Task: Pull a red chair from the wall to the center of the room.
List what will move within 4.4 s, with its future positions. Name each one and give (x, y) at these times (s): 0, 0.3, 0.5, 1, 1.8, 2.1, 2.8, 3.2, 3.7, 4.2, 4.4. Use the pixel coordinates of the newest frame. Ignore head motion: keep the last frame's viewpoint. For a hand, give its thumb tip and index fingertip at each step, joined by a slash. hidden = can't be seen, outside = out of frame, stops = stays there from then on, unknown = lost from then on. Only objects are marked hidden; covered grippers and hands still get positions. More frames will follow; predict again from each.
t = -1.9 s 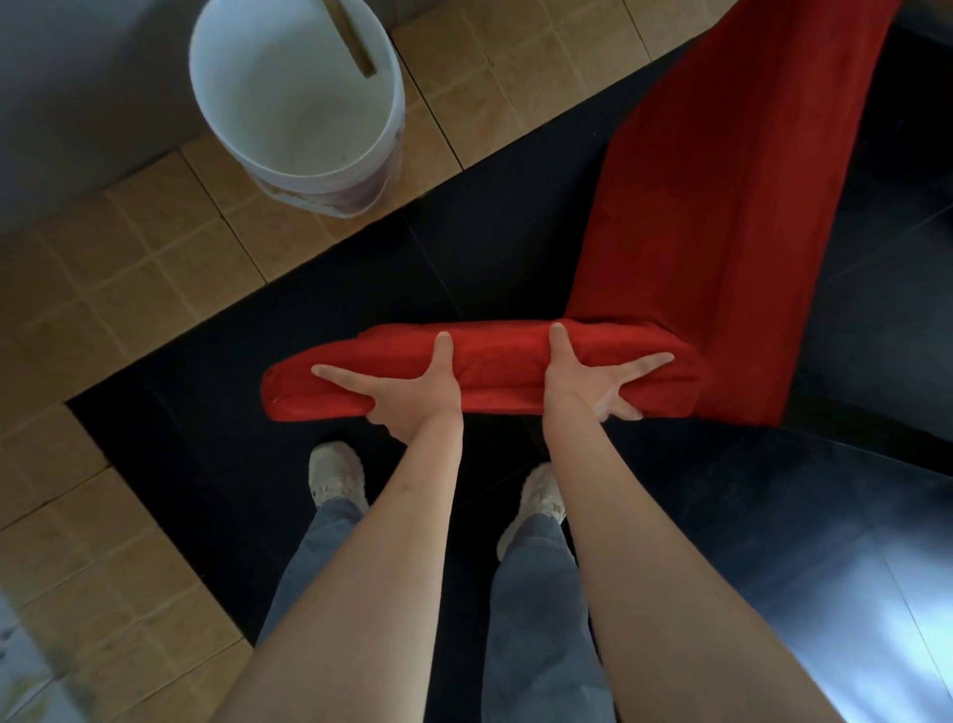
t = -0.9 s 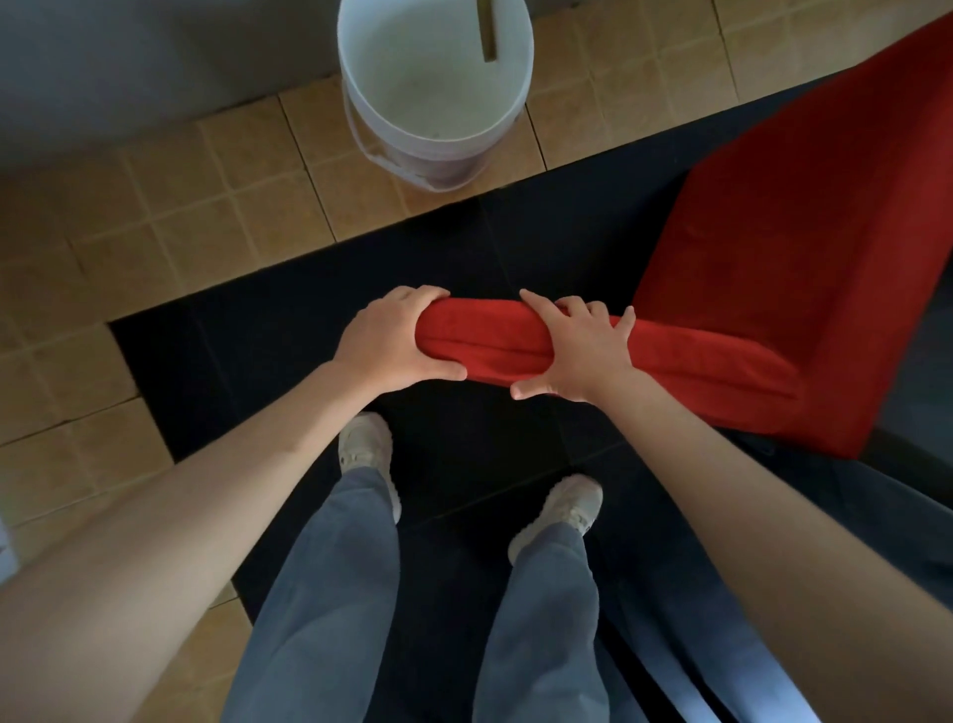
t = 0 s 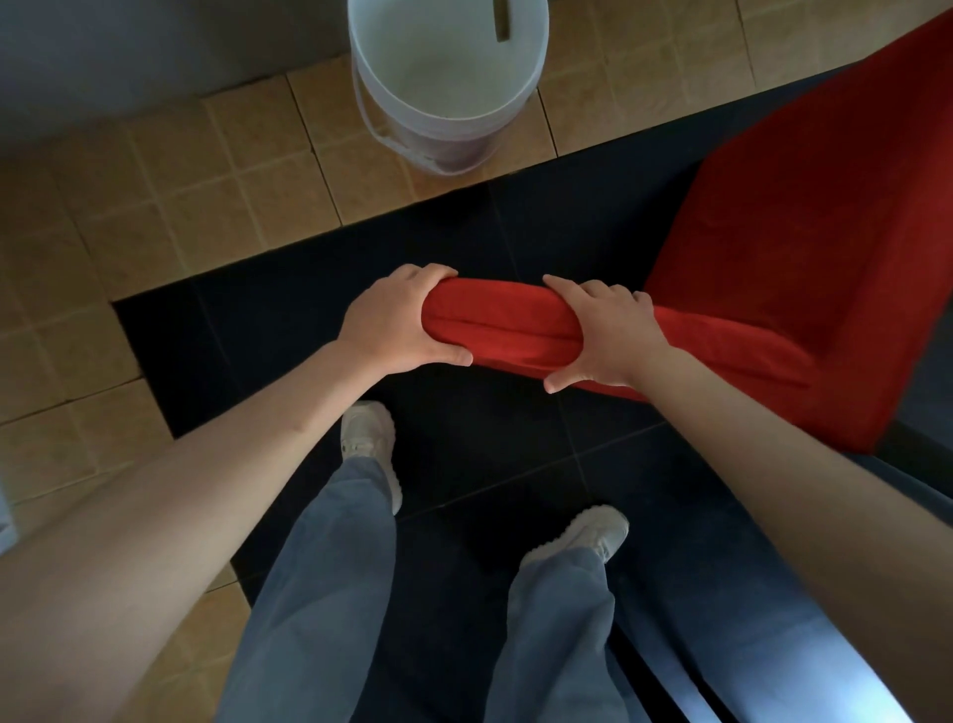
red high-backed dining chair: (730, 306) (732, 304) (727, 305) (731, 305) (899, 304) outside outside outside outside outside hidden
left hand: (474, 360)/(455, 272) (458, 373)/(453, 263) (457, 372)/(452, 266) (457, 365)/(459, 284) (542, 349)/(512, 281) (642, 348)/(631, 259) outside unknown
right hand: (541, 389)/(548, 273) (538, 386)/(550, 275) (537, 384)/(549, 273) (536, 372)/(563, 300) (632, 360)/(680, 280) (732, 368)/(802, 287) outside outside outside outside outside

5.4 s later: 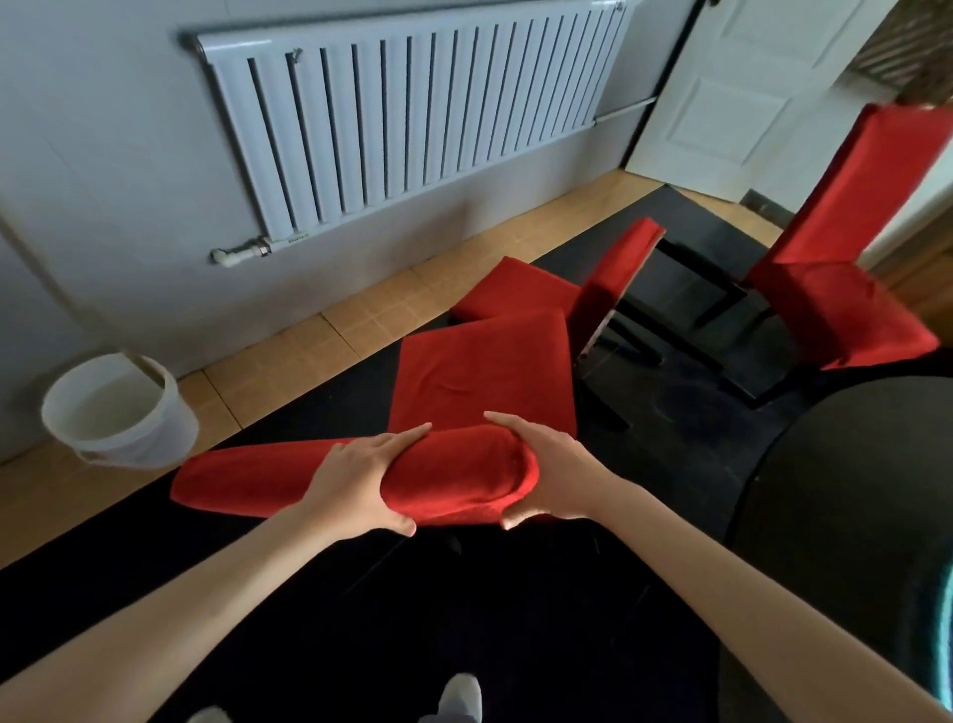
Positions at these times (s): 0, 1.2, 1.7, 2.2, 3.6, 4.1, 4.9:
red high-backed dining chair: (469, 417) (510, 443) (502, 465) (507, 459) (404, 535) (383, 552) (387, 569)
left hand: (420, 536)/(430, 417) (466, 522)/(474, 445) (458, 517)/(478, 442) (418, 501)/(447, 435) (24, 627)/(121, 541) outside/(27, 585) outside/(41, 448)
right hand: (500, 526)/(484, 409) (683, 557)/(667, 474) (648, 619)/(647, 529) (593, 610)/(619, 531) outside outside outside/(130, 609)

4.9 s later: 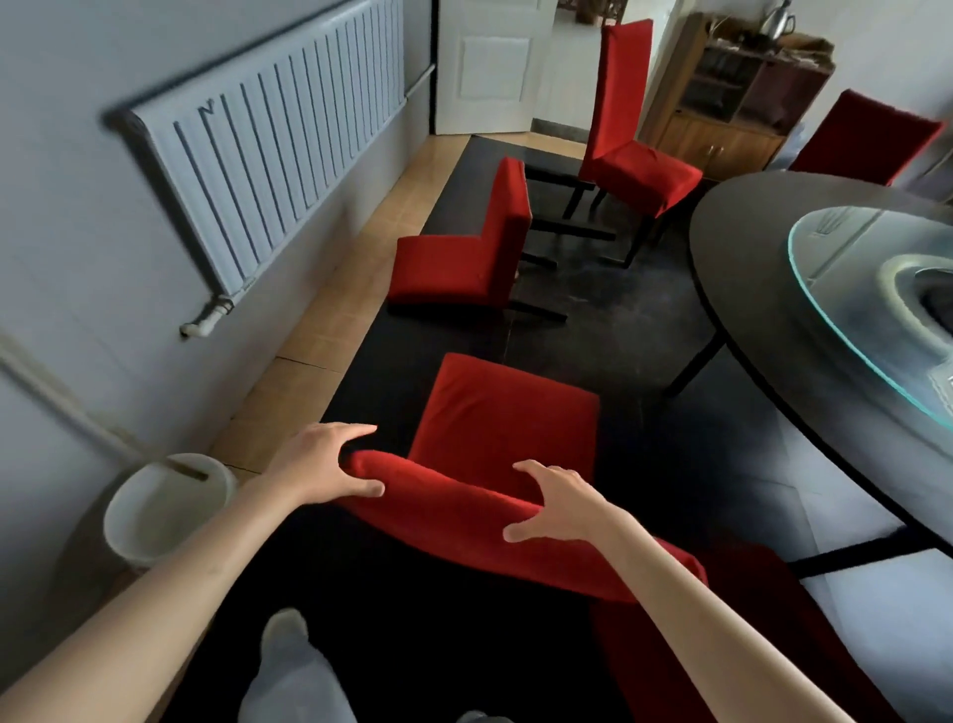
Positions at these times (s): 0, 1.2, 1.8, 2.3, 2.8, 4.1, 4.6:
left hand: (386, 489)/(375, 423) (256, 278)/(261, 254) (346, 192)/(343, 176) (386, 169)/(381, 164) (414, 213)/(408, 209) (432, 286)/(406, 301) (433, 286)/(406, 303)
right hand: (502, 535)/(515, 459) (330, 311)/(362, 295) (412, 225)/(436, 223) (436, 183)/(457, 190) (446, 219)/(463, 228) (456, 285)/(474, 309) (457, 285)/(478, 310)

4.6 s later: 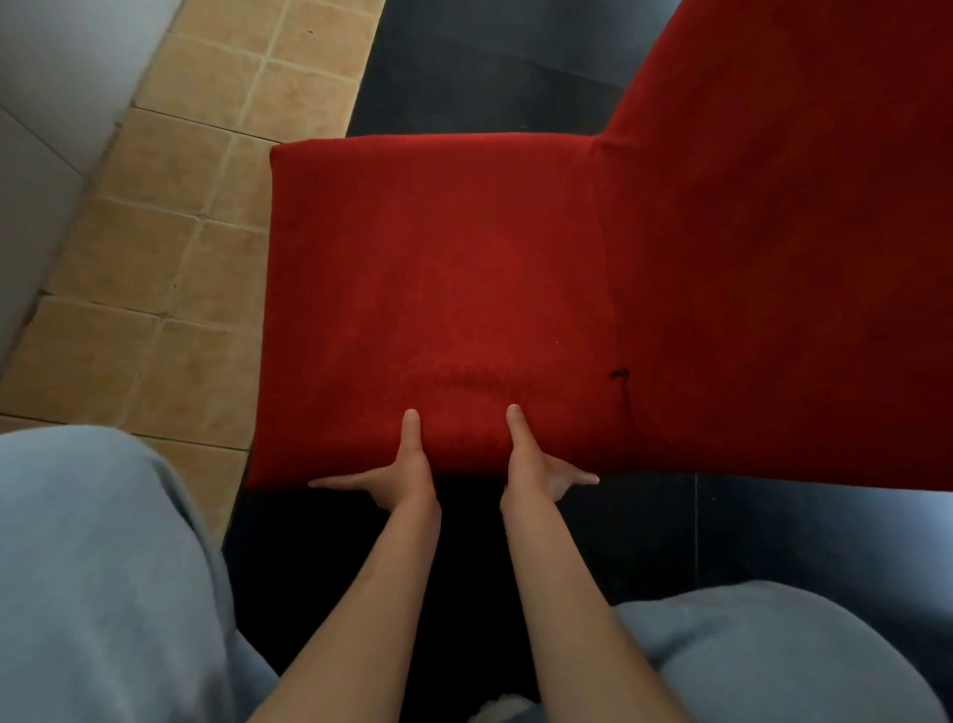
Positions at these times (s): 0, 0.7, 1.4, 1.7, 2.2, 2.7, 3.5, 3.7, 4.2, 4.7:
red high-backed dining chair: (614, 298) (612, 297) (612, 298) (612, 300) (614, 298) (606, 319) (596, 523) (551, 667) outside (576, 702)
left hand: (413, 406)/(315, 484) (413, 408)/(313, 483) (412, 409)/(312, 486) (413, 410)/(314, 485) (417, 410)/(318, 481) (381, 447)/(252, 539) outside outside unknown
right hand: (512, 400)/(589, 480) (506, 398)/(632, 448) (512, 398)/(624, 471) (513, 397)/(617, 471) (513, 401)/(616, 470) (500, 428)/(632, 515) outside outside outside outside

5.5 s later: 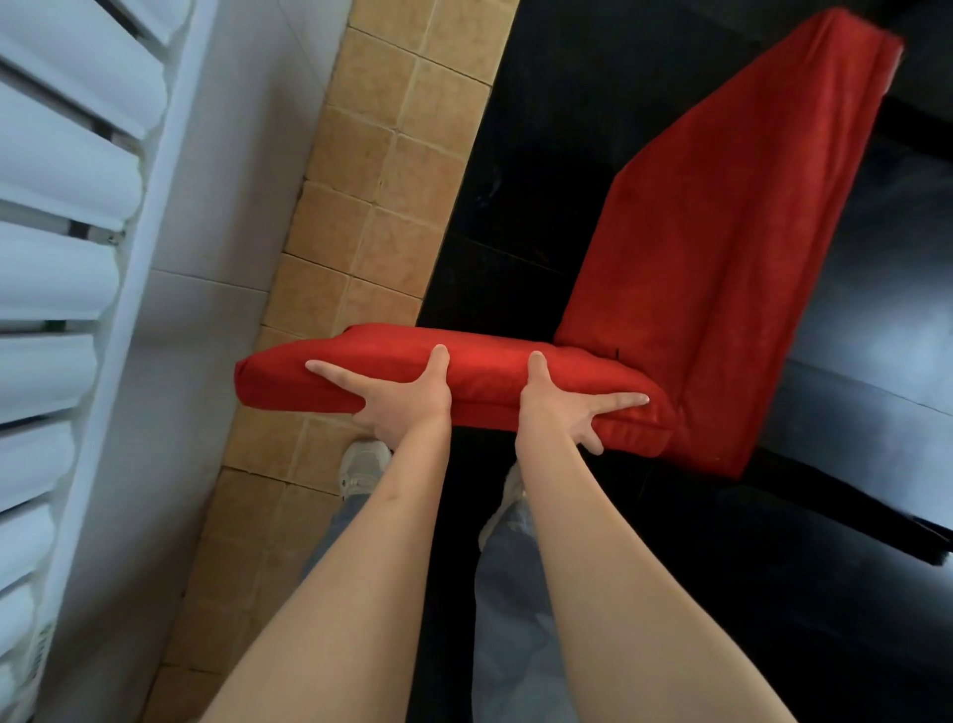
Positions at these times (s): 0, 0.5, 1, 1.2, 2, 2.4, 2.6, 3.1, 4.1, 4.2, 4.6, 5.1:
red high-backed dining chair: (625, 343) (617, 350) (595, 357) (583, 355) (577, 350) (578, 351) (575, 349) (598, 355) outside outside outside outside
left hand: (443, 341)/(307, 367) (430, 349)/(299, 358) (342, 428)/(298, 326) (340, 425)/(321, 327) (331, 424)/(322, 325) (319, 433)/(323, 323) (313, 429)/(328, 324) (323, 416)/(336, 343) (500, 559)/(548, 449) (706, 687)/(830, 485) unknown
right hand: (534, 348)/(640, 399) (542, 363)/(637, 396) (398, 418)/(434, 318) (396, 428)/(416, 324) (410, 432)/(427, 322) (416, 430)/(428, 325) (424, 431)/(429, 325) (425, 419)/(448, 349) (657, 538)/(726, 412) (767, 585)/(855, 453) outside outside

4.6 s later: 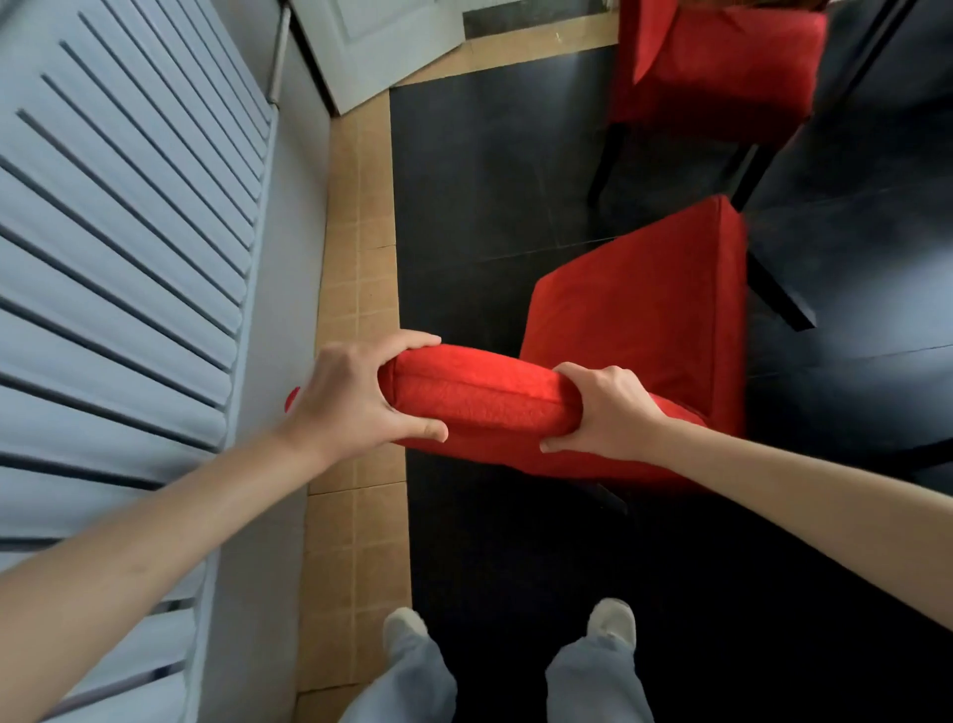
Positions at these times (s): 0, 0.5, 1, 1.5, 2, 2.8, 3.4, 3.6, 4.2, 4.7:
red high-backed dining chair: (603, 361) (675, 374) (745, 375) (810, 382) (870, 402) (847, 421) (799, 425) (760, 431) (708, 388) (654, 385)
left hand: (451, 440)/(438, 341) (583, 468)/(565, 352) (607, 501)/(603, 344) (717, 537)/(708, 377) (642, 499)/(645, 395) (701, 464)/(716, 382) (657, 463)/(687, 383) (618, 447)/(672, 375) (573, 394)/(640, 341) (526, 364)/(602, 329)
right hand: (534, 445)/(548, 380) (628, 465)/(635, 389) (770, 503)/(766, 403) (929, 570)/(888, 371) outside outside outside outside (831, 698)/(895, 588) (698, 681)/(778, 601)

